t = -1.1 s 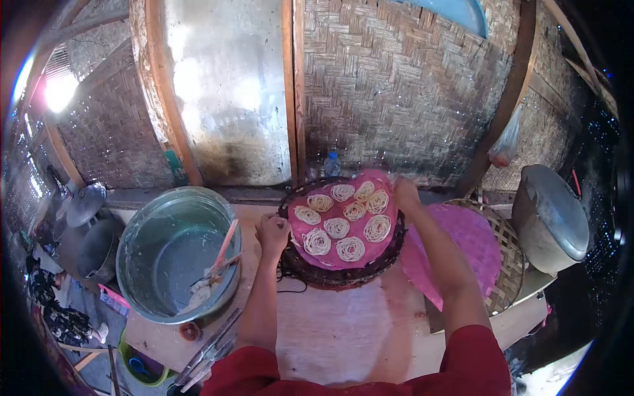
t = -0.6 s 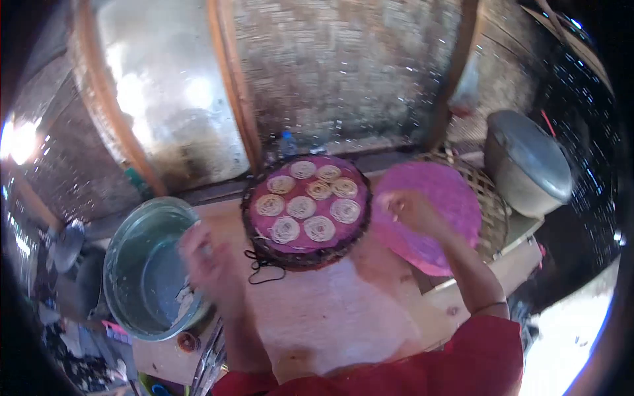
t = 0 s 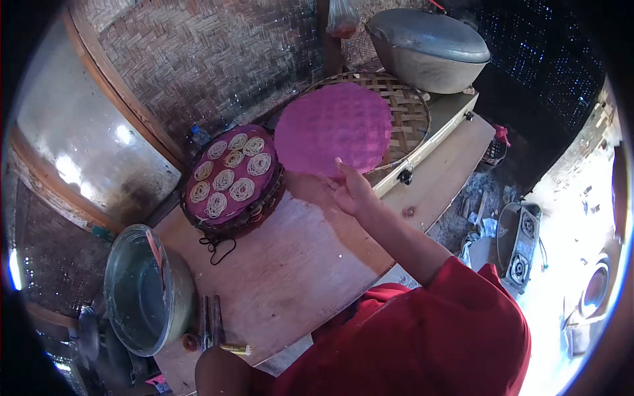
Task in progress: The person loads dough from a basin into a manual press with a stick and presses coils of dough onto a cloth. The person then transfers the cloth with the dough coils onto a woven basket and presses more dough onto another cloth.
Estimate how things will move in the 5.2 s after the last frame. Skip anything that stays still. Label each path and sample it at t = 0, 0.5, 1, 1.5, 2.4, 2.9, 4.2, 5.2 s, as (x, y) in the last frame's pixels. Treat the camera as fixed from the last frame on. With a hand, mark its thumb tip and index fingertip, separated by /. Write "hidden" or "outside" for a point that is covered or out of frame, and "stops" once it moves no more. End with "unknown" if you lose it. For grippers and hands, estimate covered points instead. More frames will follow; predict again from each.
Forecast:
plain round pink cloth: (333, 130) (333, 131) (298, 275) (296, 312) (307, 316) (298, 316) (291, 298) (291, 298)
round woven bamboo lattice tray: (369, 124) (366, 126) (296, 221) (281, 260) (303, 283) (298, 284) (303, 291) (303, 291)
metal dough press with brass cylinder: (212, 332) (212, 332) (212, 332) (212, 332) (212, 332) (212, 332) (211, 341) (270, 288)
left hand: (230, 304)/(220, 295) (238, 320)/(228, 310) (238, 335)/(228, 323) (241, 352)/(229, 337) (249, 353)/(234, 345) (257, 350)/(241, 343) (187, 389)/(185, 384) (143, 311)/(164, 320)
right hand: (339, 159)/(333, 160) (345, 165)/(342, 159) (367, 309)/(359, 290) (366, 328)/(356, 307) (373, 327)/(364, 324) (365, 342)/(375, 348) (285, 329)/(286, 321) (284, 319)/(299, 338)

